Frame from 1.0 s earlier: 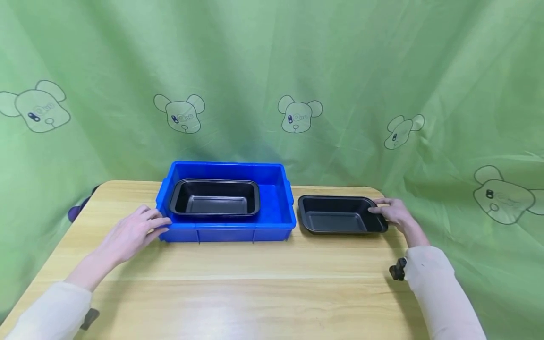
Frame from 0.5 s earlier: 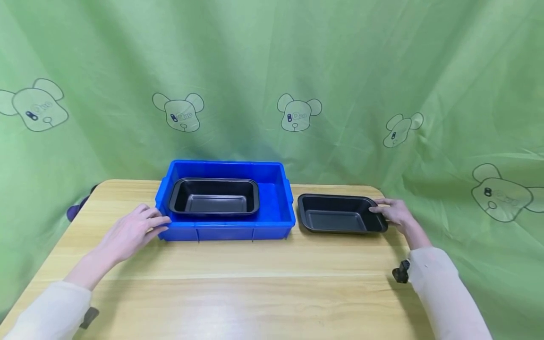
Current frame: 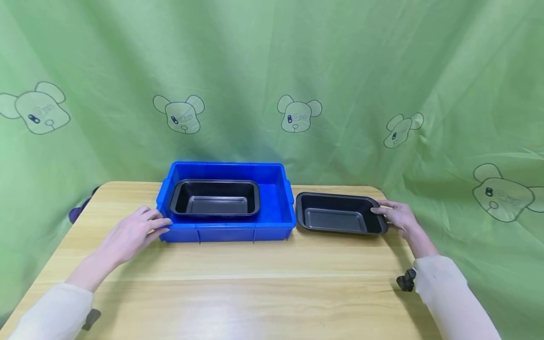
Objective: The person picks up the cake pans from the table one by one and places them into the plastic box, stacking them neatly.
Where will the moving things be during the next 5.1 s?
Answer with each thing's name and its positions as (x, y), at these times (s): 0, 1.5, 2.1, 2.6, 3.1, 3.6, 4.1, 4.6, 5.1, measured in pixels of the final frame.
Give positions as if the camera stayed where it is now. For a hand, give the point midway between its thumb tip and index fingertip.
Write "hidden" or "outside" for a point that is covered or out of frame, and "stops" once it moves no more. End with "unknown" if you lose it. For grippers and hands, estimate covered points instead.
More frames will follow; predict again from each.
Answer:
black rectangular cake pan: (342, 213) (353, 200) (344, 188) (335, 182) (324, 180) (310, 179) (296, 178) (277, 179) (260, 181)
right hand: (384, 204) (399, 195) (391, 183) (383, 178) (373, 175) (362, 173) (348, 172) (330, 173) (312, 172)

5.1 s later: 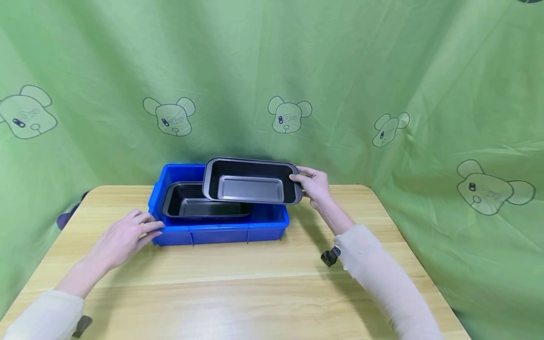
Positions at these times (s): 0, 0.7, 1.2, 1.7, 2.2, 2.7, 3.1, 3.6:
black rectangular cake pan: (252, 181) (233, 182) (219, 185) (212, 190) (208, 193) (208, 195) stops
right hand: (304, 172) (286, 173) (273, 174) (266, 176) (262, 178) (261, 181) stops

